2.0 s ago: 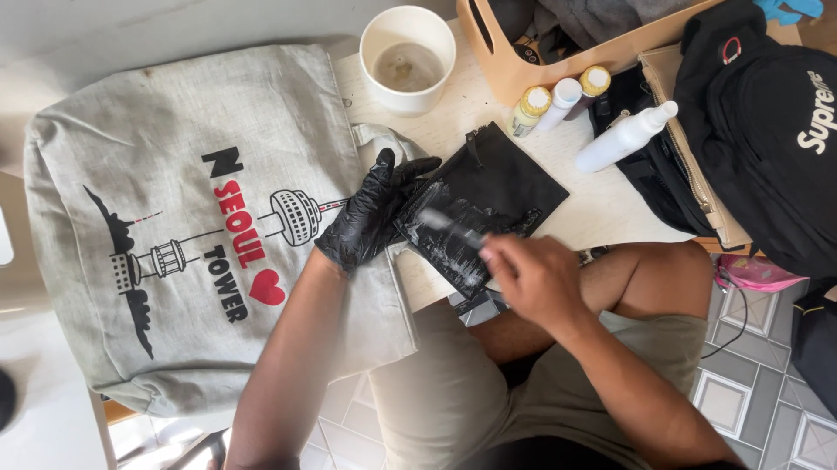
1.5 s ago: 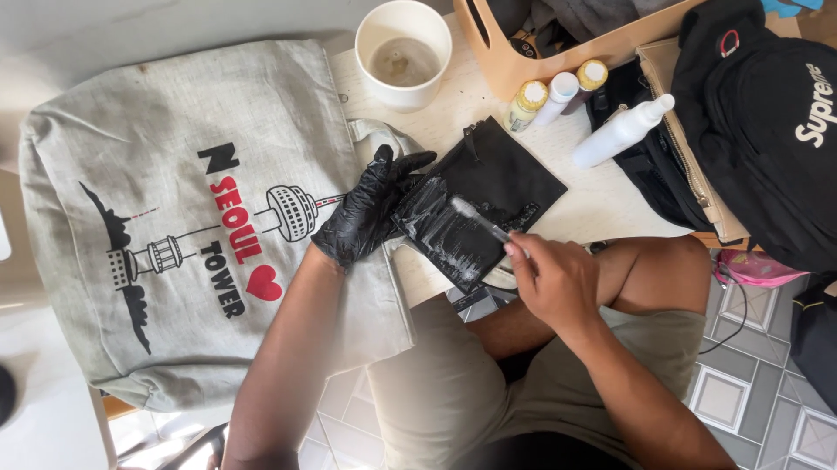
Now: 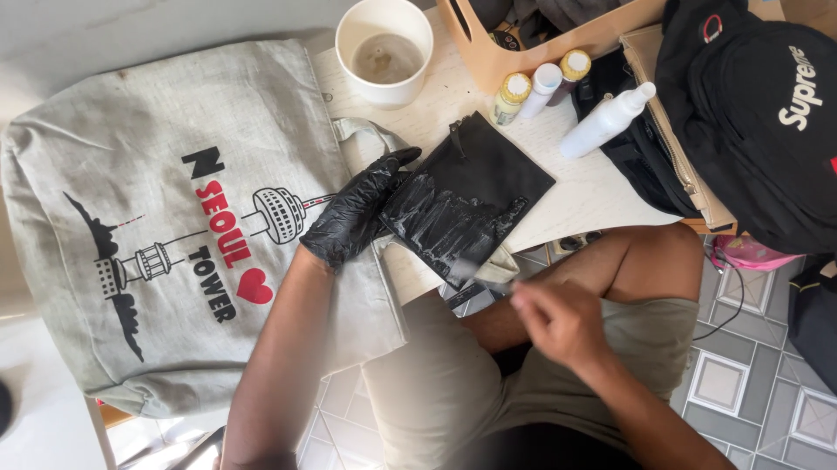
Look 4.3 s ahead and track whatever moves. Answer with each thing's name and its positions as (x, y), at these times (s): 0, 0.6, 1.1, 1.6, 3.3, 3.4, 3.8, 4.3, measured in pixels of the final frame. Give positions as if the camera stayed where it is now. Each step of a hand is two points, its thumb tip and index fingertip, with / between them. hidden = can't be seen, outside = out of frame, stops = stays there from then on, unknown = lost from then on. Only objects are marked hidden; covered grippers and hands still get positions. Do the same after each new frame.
clear toothbrush: (505, 289) (510, 285) (492, 291) (481, 275) (579, 182) stops
grey cloth: (575, 10) (575, 10) (575, 10) (575, 10) (684, 258) (637, 284) (503, 207) (462, 248)
left hand: (400, 166)/(413, 155) (398, 161)/(415, 155) (402, 163)/(417, 154) (402, 166)/(413, 154) (403, 170)/(425, 152) (407, 172)/(426, 154) (415, 192)/(422, 151) (402, 204)/(418, 151)
right hand: (517, 298)/(514, 291) (518, 300)/(518, 291) (500, 299)/(496, 291) (491, 283)/(486, 274) (831, 233)/(828, 245) (759, 253)/(742, 242) (473, 264)/(529, 197) (447, 291)/(440, 258)

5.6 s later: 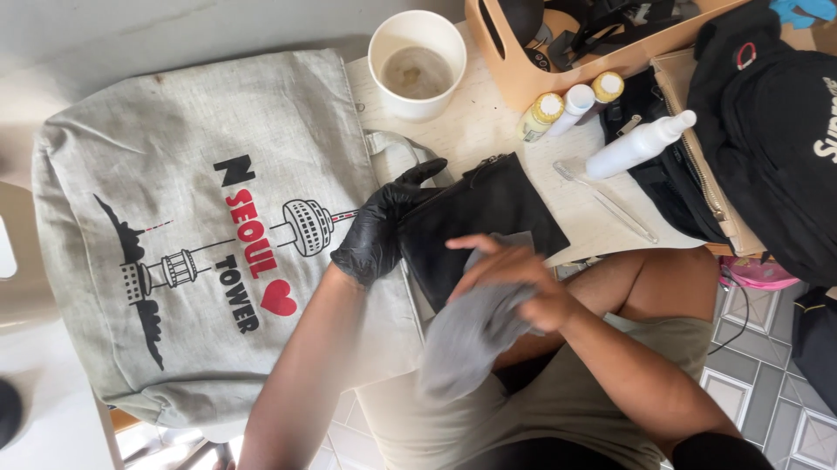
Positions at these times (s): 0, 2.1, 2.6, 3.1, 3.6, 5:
small black zip pouch: (476, 225) (481, 238) (482, 241) stops
clear toothbrush: (607, 201) (607, 201) (606, 202) (472, 81) (453, 69) (545, 191)
grey cloth: (477, 320) outside outside stops
left hand: (432, 191)/(445, 161) (448, 220)/(444, 159) (445, 210)/(445, 161) (445, 201)/(444, 164) (446, 195)/(443, 163) (452, 216)/(453, 170)
right hand: (496, 309)/(469, 305) outside (614, 230)/(621, 206) (503, 106)/(496, 88) (467, 68)/(469, 72) (571, 204)/(550, 196)

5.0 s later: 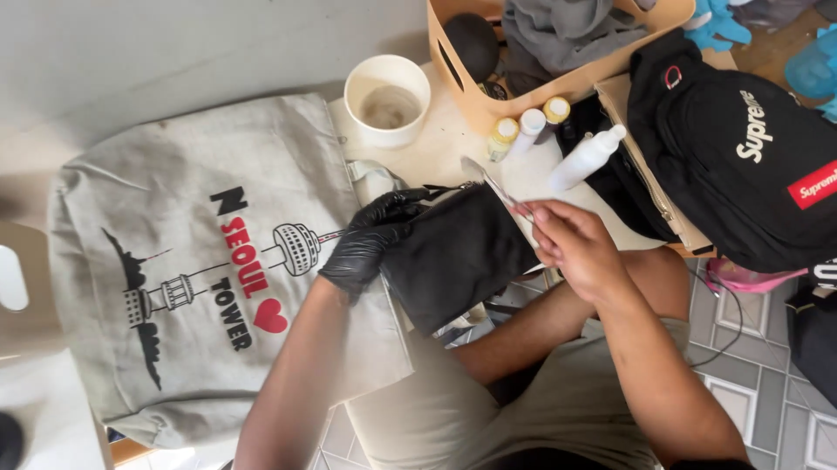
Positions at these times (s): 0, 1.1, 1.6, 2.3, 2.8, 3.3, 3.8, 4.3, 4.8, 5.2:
clear toothbrush: (510, 200) (498, 243) (503, 234) (477, 235) (518, 205) stops
white spray bottle: (586, 159) (586, 159) (586, 159) (586, 159) (586, 159) (567, 220) (583, 267) (601, 152) (563, 141) (494, 117)
left hand: (429, 228)/(428, 187) (431, 235)/(430, 199) (430, 236)/(432, 194) (428, 232)/(432, 190) (432, 244)/(426, 178) (424, 238)/(422, 179) (421, 240)/(423, 181) (424, 225)/(430, 180) (411, 235)/(426, 184) (421, 245)/(424, 186)
right hand: (537, 211)/(518, 205) (505, 271)/(487, 240) (510, 264)/(495, 239) (499, 247)/(476, 226) (537, 227)/(539, 204) (543, 229)/(561, 189) (560, 276)/(565, 239) (573, 163)/(622, 116) (537, 153)/(569, 116) (465, 146)/(499, 90)

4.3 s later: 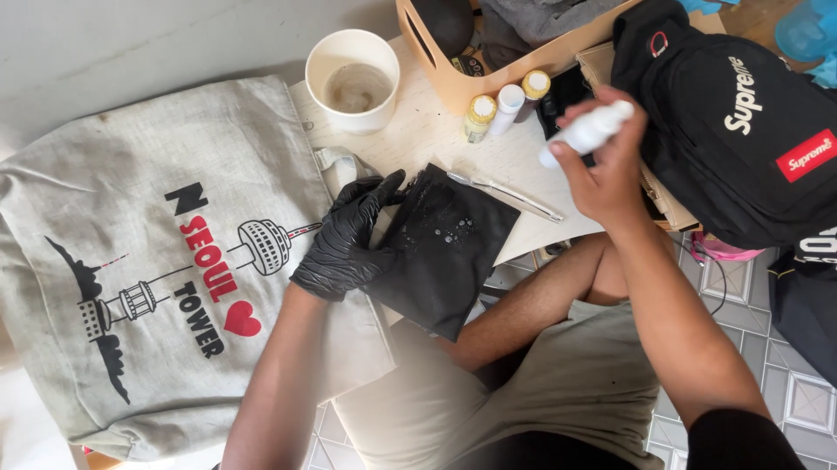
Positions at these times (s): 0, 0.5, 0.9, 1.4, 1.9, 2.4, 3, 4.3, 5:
clear toothbrush: (507, 195) (507, 195) (507, 195) (507, 195) (524, 205) (507, 261) (501, 247) (464, 238) (462, 226)
white spray bottle: (585, 133) (545, 122) (468, 100) (440, 105) stops
left hand: (402, 218)/(406, 169) (390, 229)/(402, 174) (400, 239)/(400, 176) (405, 222)/(404, 175) (412, 262)/(410, 185) (417, 272)/(416, 184) (410, 274)/(413, 183) (414, 282)/(412, 180) (413, 294)/(409, 178)
right hand: (556, 146)/(606, 94) (519, 136)/(551, 95) (441, 132)/(474, 70) (465, 136)/(505, 88) (548, 221)/(545, 211) (527, 262)/(520, 265) (513, 266)/(521, 270) (471, 250)/(481, 263) (467, 245)/(482, 260)

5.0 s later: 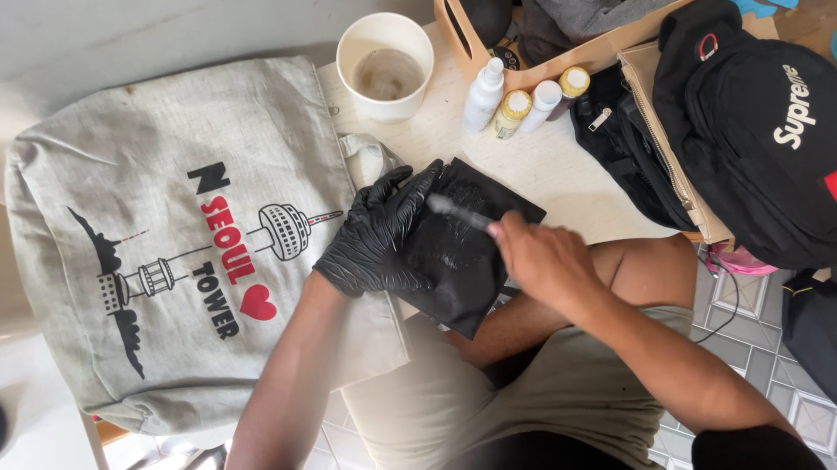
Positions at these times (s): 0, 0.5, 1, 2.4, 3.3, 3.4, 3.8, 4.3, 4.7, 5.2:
small black zip pouch: (466, 248) (461, 246) (465, 248) (475, 221) (467, 222) (465, 224) (463, 232) (466, 228) (473, 220) (474, 219)
clear toothbrush: (487, 223) (499, 201) (501, 231) (474, 265) (501, 189) (469, 136) (451, 126) (429, 114) (517, 203) (513, 222)
left hand: (432, 289)/(437, 170) (434, 285)/(445, 172) (440, 276)/(446, 177) (447, 293)/(446, 178) (428, 297)/(431, 170) (432, 281)/(428, 166) (420, 242)/(431, 187) (415, 252)/(428, 187) (416, 258)/(432, 181) (418, 258)/(436, 185)
right hand: (491, 243)/(504, 259) (504, 209)/(520, 224) (511, 234)/(530, 255) (489, 259)/(506, 272) (508, 203)/(525, 209) (486, 148)/(509, 153) (423, 89)/(411, 97) (455, 121)/(443, 111) (537, 214)/(508, 193) (524, 253)/(503, 236)

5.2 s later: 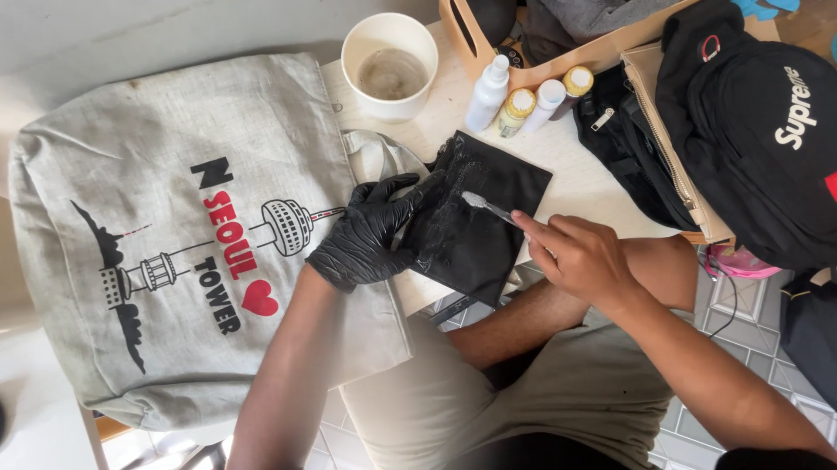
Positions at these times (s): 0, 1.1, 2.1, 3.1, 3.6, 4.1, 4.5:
clear toothbrush: (514, 221) (493, 281) (492, 275) (461, 280) (470, 252) (490, 224) (497, 199)
right hand: (524, 252)/(503, 235) (519, 279)/(498, 265) (520, 287)/(495, 269) (482, 287)/(458, 268) (492, 267)/(467, 248) (514, 225)/(491, 207) (510, 214)/(488, 199)

